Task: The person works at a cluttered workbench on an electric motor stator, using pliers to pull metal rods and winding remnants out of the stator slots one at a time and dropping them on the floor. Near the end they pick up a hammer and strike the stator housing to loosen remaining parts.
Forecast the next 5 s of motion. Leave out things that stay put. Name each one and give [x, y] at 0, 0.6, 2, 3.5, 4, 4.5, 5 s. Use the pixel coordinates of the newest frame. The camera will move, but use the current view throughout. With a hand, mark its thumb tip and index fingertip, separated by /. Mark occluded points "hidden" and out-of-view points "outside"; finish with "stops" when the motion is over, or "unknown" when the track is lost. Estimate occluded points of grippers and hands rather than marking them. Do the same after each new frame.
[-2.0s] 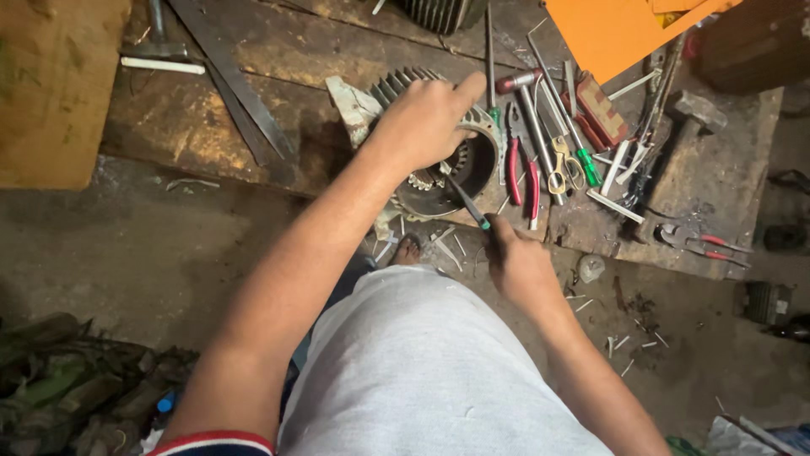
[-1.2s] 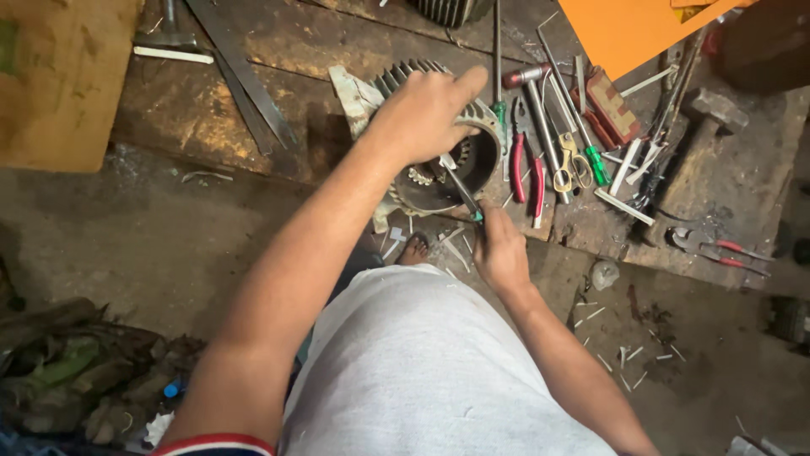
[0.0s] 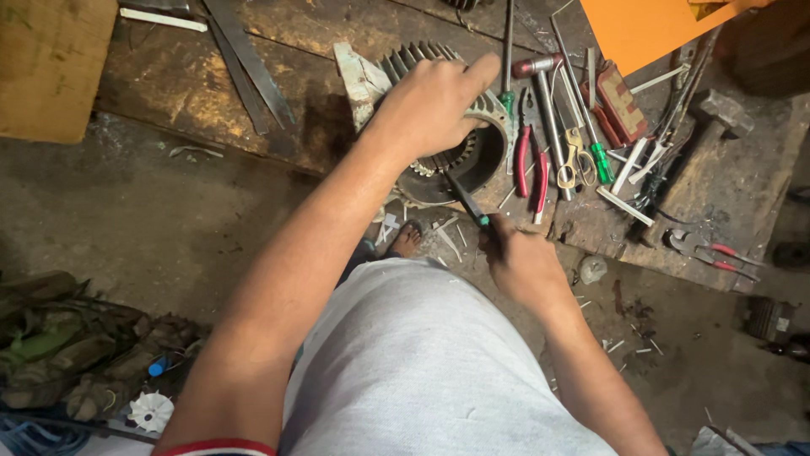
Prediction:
teal and black long-nose pliers: [480, 217] [589, 258] [487, 227] [487, 222] [477, 230] [487, 229] [471, 209]
finned motor stator housing: [437, 129] [439, 126] [438, 126] [439, 133] [439, 135] [422, 120] [431, 126]
left hand: [476, 121]/[487, 66] [473, 117]/[485, 64] [472, 114]/[479, 64] [478, 121]/[475, 68] [478, 132]/[495, 93] [457, 94]/[448, 48] [466, 97]/[465, 42]
right hand: [487, 238]/[491, 220] [584, 289]/[590, 267] [494, 250]/[495, 230] [491, 238]/[501, 223] [479, 249]/[488, 235] [488, 252]/[486, 237] [485, 218]/[464, 220]

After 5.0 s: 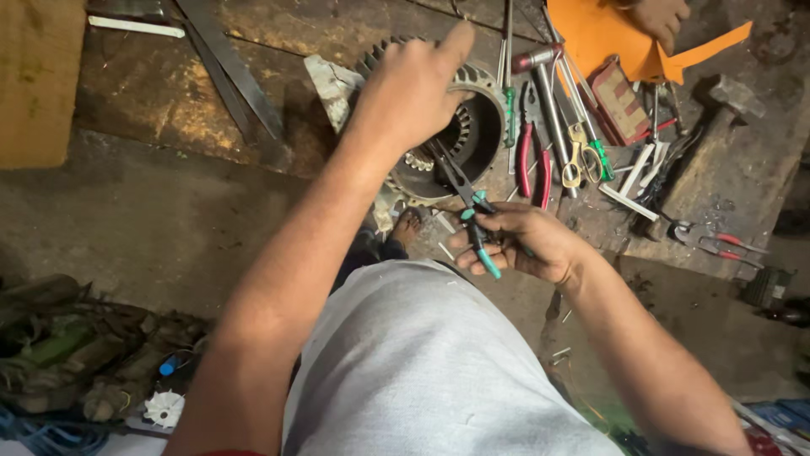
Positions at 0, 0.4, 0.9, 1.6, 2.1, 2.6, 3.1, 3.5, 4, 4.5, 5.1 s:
teal and black long-nose pliers: [472, 205] [477, 200] [462, 197] [581, 245] [462, 224] [462, 222] [467, 219] [552, 265] [461, 220] [510, 260] [474, 228]
white insulation strip: hidden hidden hidden [615, 178] [586, 238] hidden hidden hidden hidden hidden hidden
white insulation strip: hidden hidden hidden hidden hidden hidden hidden hidden [411, 164] [428, 192] [430, 191]
left hand: [464, 92]/[461, 35] [466, 99]/[471, 56] [474, 123]/[484, 79] [463, 93]/[455, 44] [470, 103]/[466, 49] [459, 104]/[472, 53] [459, 107]/[470, 51] [456, 94]/[463, 40] [453, 99]/[467, 43] [456, 99]/[466, 49] [463, 105]/[473, 53]
right hand: [486, 215]/[465, 216] [470, 218]/[483, 207] [456, 208]/[468, 196] [564, 261]/[577, 246] [461, 240]/[458, 231] [463, 241]/[460, 230] [467, 236]/[468, 223] [559, 291]/[564, 262] [465, 240]/[464, 222] [509, 276]/[506, 259] [479, 245]/[476, 232]

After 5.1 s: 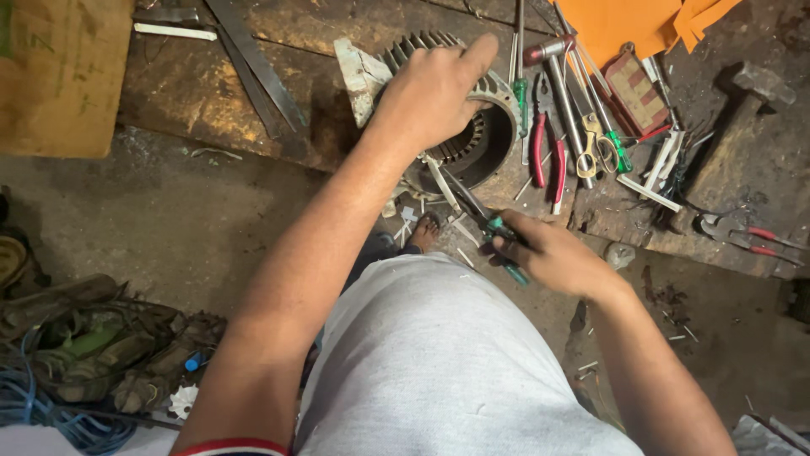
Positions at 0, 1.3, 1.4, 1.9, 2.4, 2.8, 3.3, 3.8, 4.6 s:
teal and black long-nose pliers: [489, 223] [484, 216] [513, 250] [489, 217] [471, 208] [578, 280] [475, 207] [540, 231] [551, 257]
white insulation strip: hidden [425, 161] [432, 191] [384, 234] hidden hidden hidden hidden hidden
white insulation strip: hidden hidden hidden hidden hidden [435, 171] [428, 167] [454, 170] hidden
right hand: [494, 239]/[491, 227] [482, 246]/[487, 245] [508, 274]/[515, 277] [493, 234]/[481, 229] [470, 226]/[463, 222] [587, 301]/[576, 278] [477, 225]/[475, 223] [546, 258]/[540, 251] [557, 278]/[558, 252]

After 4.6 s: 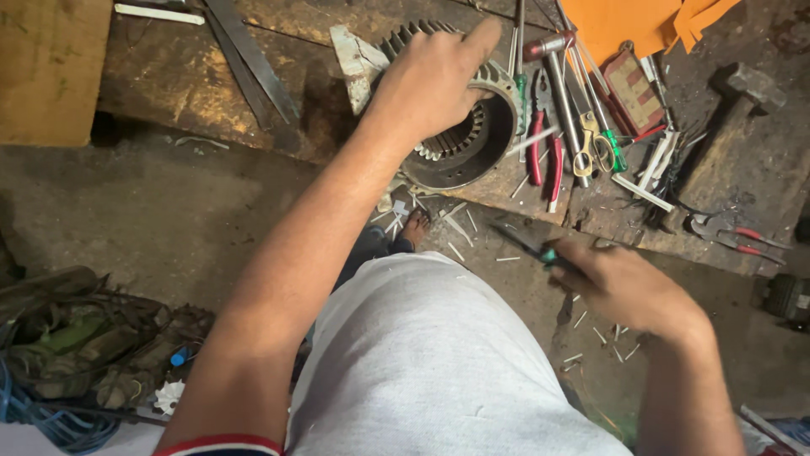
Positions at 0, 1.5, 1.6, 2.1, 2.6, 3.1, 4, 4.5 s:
teal and black long-nose pliers: [544, 255] [485, 211] [485, 210] [484, 221] [497, 232] [488, 203] [475, 216] [540, 240]
finned motor stator housing: [444, 109] [440, 113] [442, 112] [441, 115] [426, 105] [430, 108] stops
white insulation strip: [532, 141] [533, 123] stops
left hand: [474, 86]/[490, 28] [472, 81]/[484, 16] [477, 83]/[485, 15] [481, 93]/[482, 47] [458, 62]/[446, 10] [463, 71]/[457, 8] [458, 66]/[471, 37] [452, 64]/[462, 33]
right hand: [550, 275]/[551, 249] [485, 233]/[489, 224] [488, 233]/[493, 205] [485, 240]/[492, 223] [494, 251]/[497, 222] [498, 225]/[491, 215] [472, 231]/[481, 216] [530, 258]/[531, 247]

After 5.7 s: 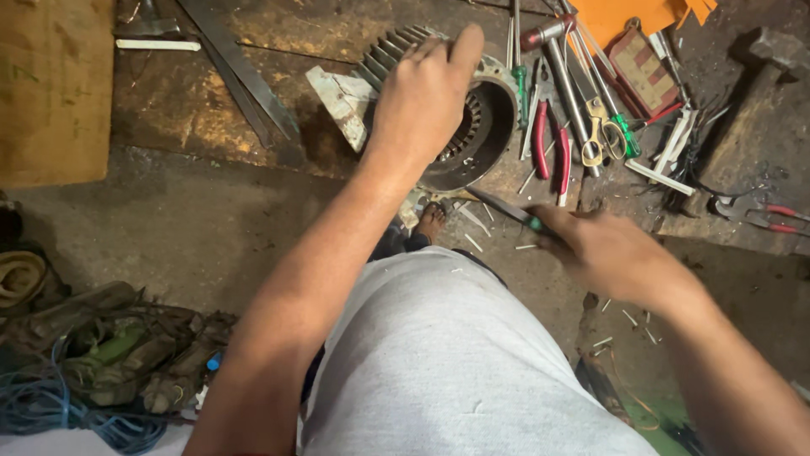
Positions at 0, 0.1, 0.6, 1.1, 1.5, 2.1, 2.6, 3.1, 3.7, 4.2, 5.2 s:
teal and black long-nose pliers: [530, 222] [505, 208] [488, 198] [477, 209] [486, 198] [470, 196] [487, 195] [485, 203] [481, 192] [477, 210] [568, 209]
finned motor stator housing: [439, 110] [441, 109] [442, 109] [437, 110] [437, 109] [422, 103] [437, 108] [442, 108] [439, 112] [447, 114] [420, 103]
left hand: [455, 63]/[462, 42] [454, 61]/[460, 41] [460, 57]/[462, 44] [449, 60]/[454, 39] [454, 67]/[466, 42] [461, 60]/[442, 18] [456, 59]/[460, 42] [464, 57]/[467, 42] [464, 68]/[467, 57] [475, 74]/[488, 55] [454, 65]/[446, 7]
right hand: [542, 243]/[539, 211] [511, 230]/[509, 203] [495, 218]/[492, 211] [470, 221]/[475, 193] [485, 218]/[476, 211] [459, 209]/[467, 190] [507, 223]/[497, 181] [490, 223]/[485, 193] [496, 219]/[495, 193] [469, 223]/[481, 207] [542, 224]/[554, 214]

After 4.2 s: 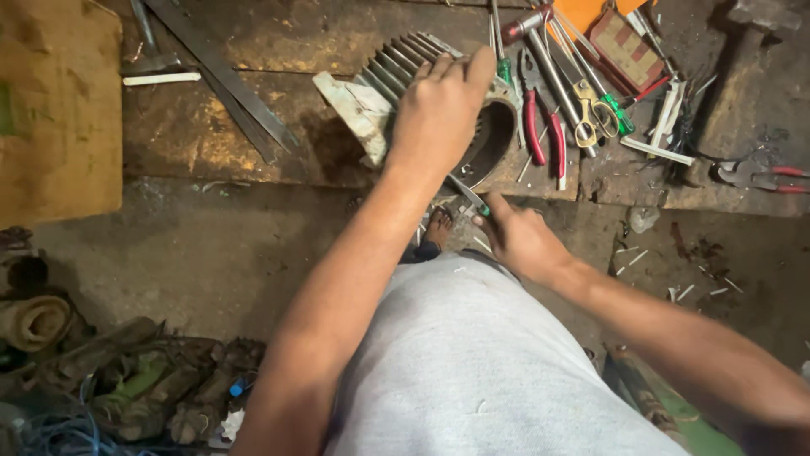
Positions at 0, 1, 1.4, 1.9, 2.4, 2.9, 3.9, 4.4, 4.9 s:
teal and black long-nose pliers: [481, 206] [569, 192] [477, 178] [467, 181] [461, 183] [458, 193] [459, 197] [467, 191] [461, 198]
finned motor stator housing: [439, 114] [412, 108] [422, 108] [432, 114] [431, 112] [426, 111] [417, 106] stops
left hand: [462, 73]/[472, 53] [441, 67]/[426, 13] [446, 68]/[436, 33] [450, 65]/[455, 42] [445, 63]/[451, 48] [460, 81]/[449, 44] [445, 61]/[420, 8] [439, 62]/[428, 12] [445, 64]/[431, 22]
right hand: [474, 220]/[485, 204] [546, 210]/[557, 200] [492, 202]/[488, 166] [492, 216]/[483, 165] [475, 215]/[477, 174] [445, 204]/[447, 168] [464, 217]/[460, 187] [483, 204]/[462, 187] [465, 213]/[450, 211]

